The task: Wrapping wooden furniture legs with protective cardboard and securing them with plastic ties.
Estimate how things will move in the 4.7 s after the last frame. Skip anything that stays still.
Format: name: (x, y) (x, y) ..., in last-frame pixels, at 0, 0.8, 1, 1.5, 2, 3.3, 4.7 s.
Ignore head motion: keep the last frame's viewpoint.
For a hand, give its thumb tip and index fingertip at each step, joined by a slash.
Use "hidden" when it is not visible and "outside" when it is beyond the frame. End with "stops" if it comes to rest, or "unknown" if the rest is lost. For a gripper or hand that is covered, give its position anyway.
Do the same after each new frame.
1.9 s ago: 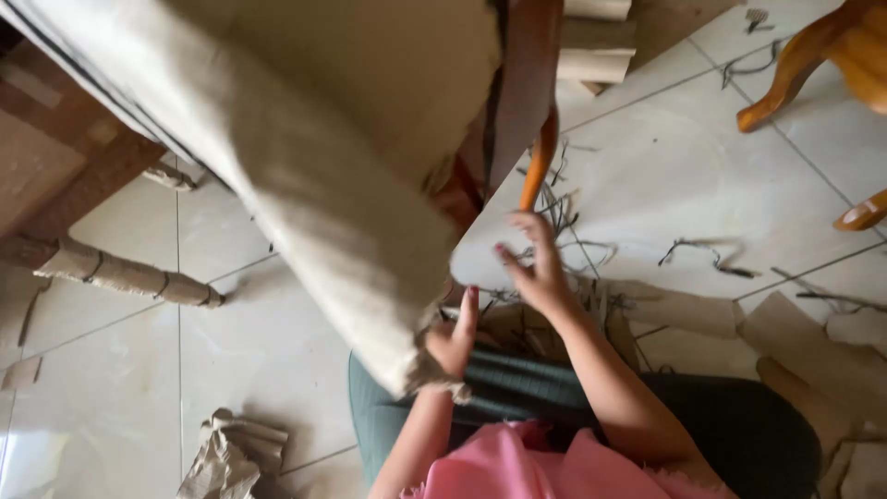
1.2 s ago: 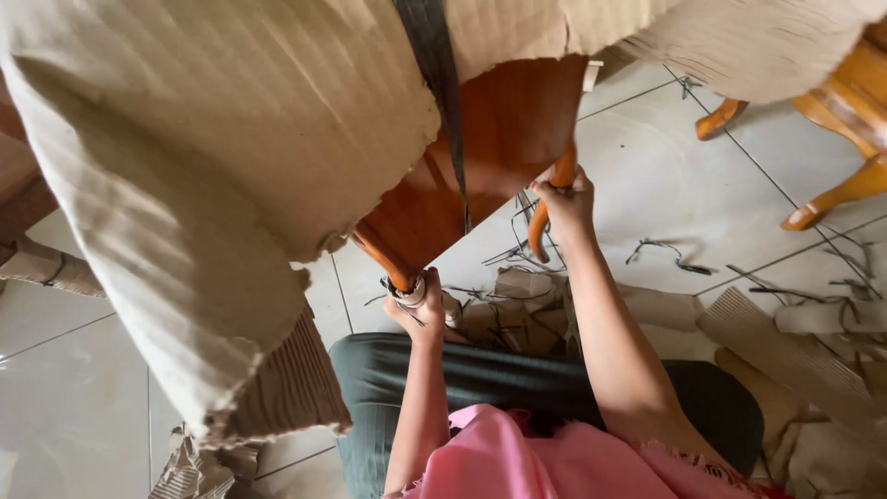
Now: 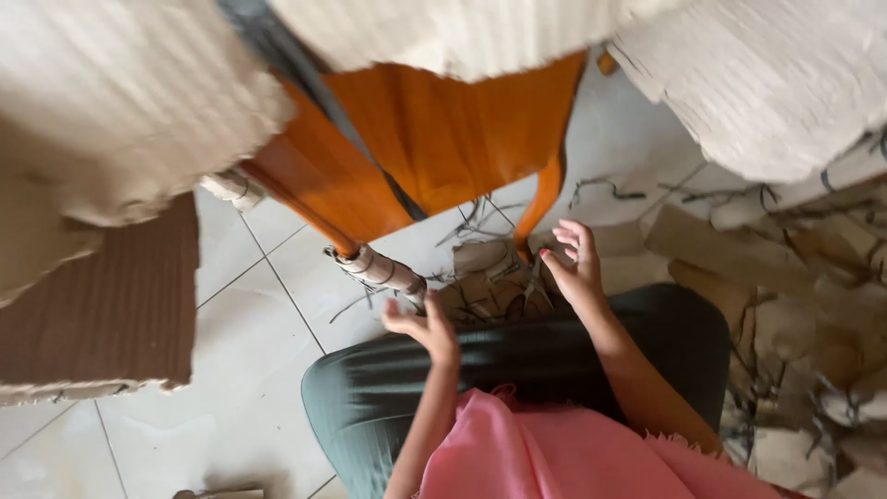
black plastic tie: hidden hidden hidden hidden (799, 406) (749, 324) (641, 310)
left hand: (427, 293)/(387, 301) (718, 381)/(726, 403) (760, 416)/(769, 436) (752, 420)/(758, 424) (754, 424)/(760, 427) (757, 327)/(763, 341) (520, 309)/(534, 314)
right hand: (543, 253)/(563, 223) (759, 381)/(762, 376) (746, 405)/(753, 398) (734, 407)/(732, 399) (777, 395)/(821, 397) (763, 355)/(757, 353) (660, 266)/(652, 264)

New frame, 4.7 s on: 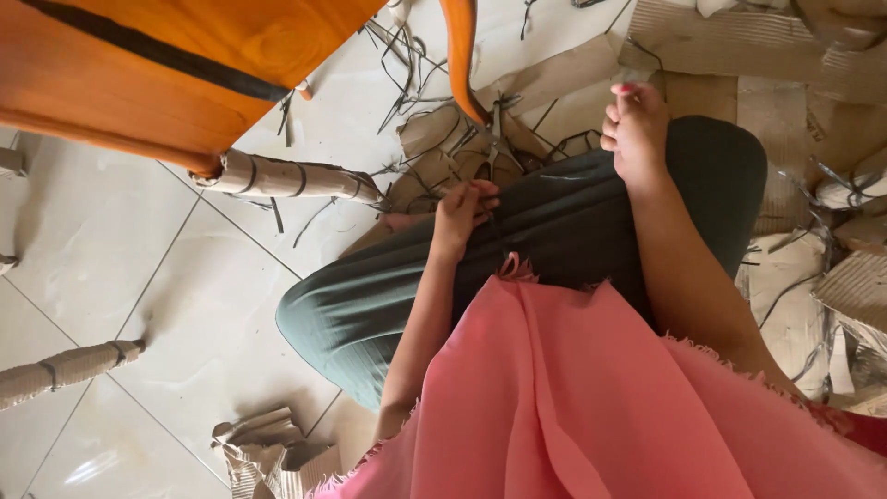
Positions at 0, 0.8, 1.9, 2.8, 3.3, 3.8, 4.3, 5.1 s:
corrugated cardboard strip: (748, 49) (748, 49) (748, 49) outside (501, 32) (453, 57) (468, 32) (473, 25)
black plastic tie: (610, 152) (607, 88) (740, 179) (694, 54) (479, 144) (414, 97) (455, 56) (492, 52)
left hand: (473, 188)/(490, 189) (581, 168)/(592, 156) (765, 184)/(776, 178) (528, 172)/(495, 130) (468, 104)/(464, 92) (431, 69)/(432, 66) (418, 33)/(443, 3) (422, 22)/(434, 12)
right hand: (628, 91)/(618, 90) (628, 105)/(632, 100) (724, 159)/(733, 163) (639, 37)/(667, 37) (489, 126)/(493, 95) (445, 48)/outside (459, 24)/outside (537, 65)/(528, 46)

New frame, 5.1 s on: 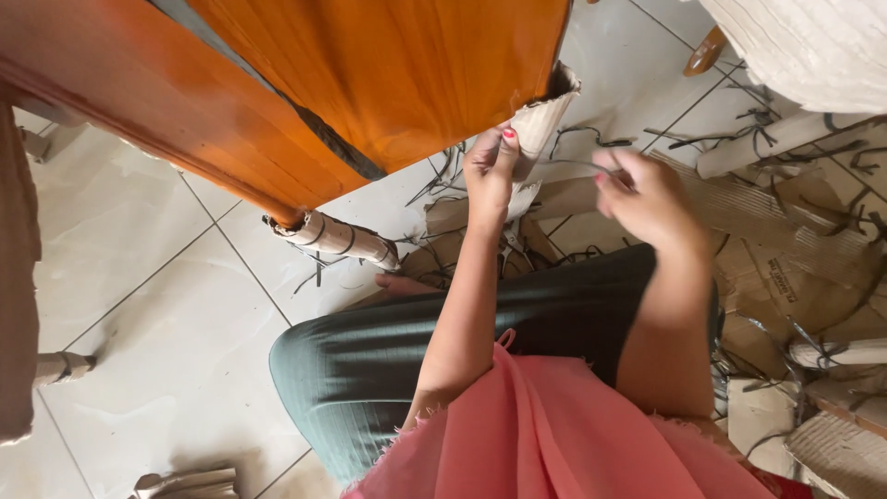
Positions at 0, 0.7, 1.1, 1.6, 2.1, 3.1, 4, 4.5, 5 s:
corrugated cardboard strip: (536, 136) (538, 129) (540, 130) (534, 148) (538, 129) (520, 150) (549, 129) (556, 130) (557, 107)
black plastic tie: (561, 164) (607, 138) (599, 81) (540, 134) (521, 139) (552, 126) (581, 139) (568, 164) (595, 132)
left hand: (508, 127)/(518, 121) (509, 132)/(516, 117) (511, 132)/(518, 117) (513, 121)/(522, 114) (489, 137)/(484, 115) (602, 153)/(636, 155) (537, 137)/(552, 140) (525, 139)/(546, 155) (563, 131)/(582, 134)
right hand: (600, 183)/(593, 166) (684, 117)/(674, 104) (629, 90)/(625, 79) (519, 134)/(529, 109) (515, 124)/(531, 117) (550, 118)/(541, 129) (558, 137)/(544, 113) (553, 150)/(543, 132) (554, 111)/(564, 86)

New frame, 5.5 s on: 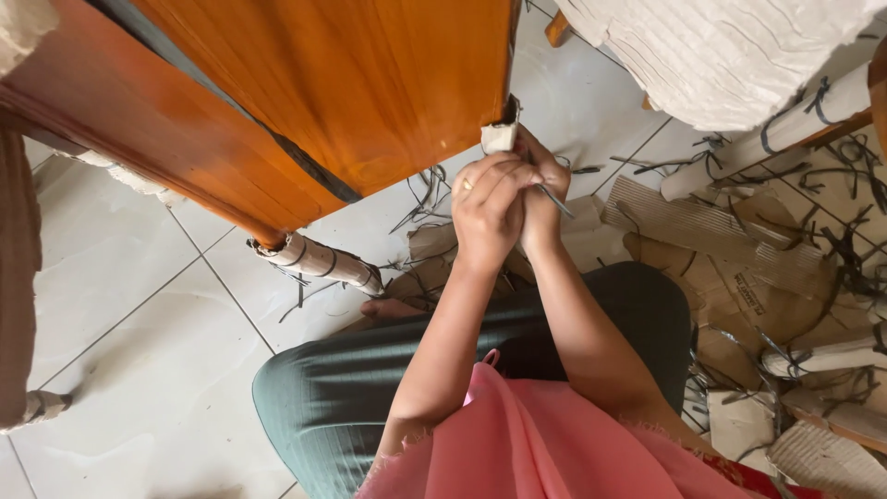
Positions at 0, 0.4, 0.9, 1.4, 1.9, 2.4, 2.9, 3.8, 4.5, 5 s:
corrugated cardboard strip: (500, 139) (489, 183) (493, 145) (498, 139) (467, 181) stops
black plastic tie: (547, 191) (459, 181) (483, 171) (543, 148) (536, 176) (551, 162) (538, 161) (551, 211) (500, 192) (485, 170)
left hand: (522, 166)/(540, 179) (439, 174)/(460, 182) (465, 177)/(481, 190) (534, 150)/(541, 153) (543, 151)/(552, 151) (548, 171)/(551, 160) (533, 145)/(539, 141) (533, 182)/(550, 187) (492, 189)/(510, 196) (483, 181)/(489, 185)
right hand: (513, 149)/(506, 135) (484, 158)/(521, 126) (477, 141)/(518, 121) (522, 158)/(515, 170) (551, 171)/(542, 181) (547, 151)/(550, 165) (547, 169)/(552, 168) (511, 165)/(511, 144) (504, 157)/(517, 142) (509, 160)/(520, 142)

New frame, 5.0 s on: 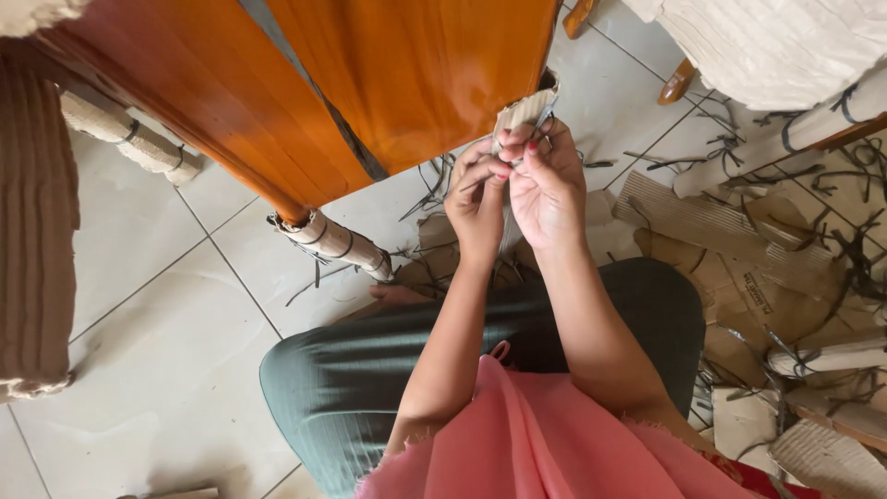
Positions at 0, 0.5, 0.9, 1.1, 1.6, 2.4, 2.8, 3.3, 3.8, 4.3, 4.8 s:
black plastic tie: (506, 155) (501, 153) (517, 137) (518, 140) (514, 141) (522, 145) (519, 141) (518, 144) (525, 141) (537, 141) (533, 144)
left hand: (503, 166)/(510, 171) (491, 146)/(496, 152) (485, 145)/(487, 145) (462, 146)/(463, 141) (455, 154)/(454, 163) (516, 159)/(525, 166) (495, 140)/(513, 151) (488, 153)/(495, 153) (514, 148)/(530, 157) (525, 146)/(522, 145) (524, 148)/(524, 152)
right hand: (530, 146)/(542, 128) (538, 144)/(543, 132) (576, 133)/(575, 131) (575, 129)/(583, 123) (575, 118)/(578, 125) (528, 127)/(543, 119) (525, 143)/(550, 130) (543, 131)/(538, 150) (541, 131)/(535, 150) (550, 155)/(560, 165) (536, 148)/(540, 131)

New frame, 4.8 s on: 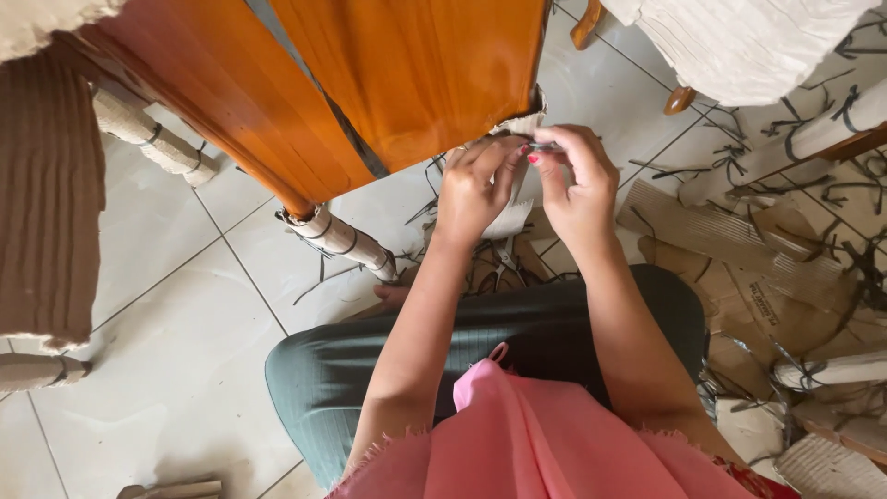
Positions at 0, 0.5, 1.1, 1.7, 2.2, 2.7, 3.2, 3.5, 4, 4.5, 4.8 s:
black plastic tie: (534, 146) (513, 142) (524, 154) (525, 149) (518, 141) (525, 144) hidden hidden hidden hidden hidden
left hand: (524, 148)/(524, 152) (503, 144)/(511, 149) (502, 158)/(508, 140) (514, 158)/(477, 144) (479, 138)/(465, 121) (471, 238)/(464, 228) (500, 318)/(494, 306) (497, 327)/(498, 324) (500, 339)/(497, 339) (496, 346)/(494, 347) (493, 330)/(490, 326)
right hand: (534, 147)/(538, 130) (529, 152)/(519, 147) (534, 156)/(522, 169) (528, 150)/(521, 147) (551, 132)/(545, 138) (521, 252)/(525, 243) (498, 297)/(500, 292) (504, 292)/(511, 289) (484, 273)/(459, 246) (474, 265)/(470, 262) (470, 259)/(473, 260)

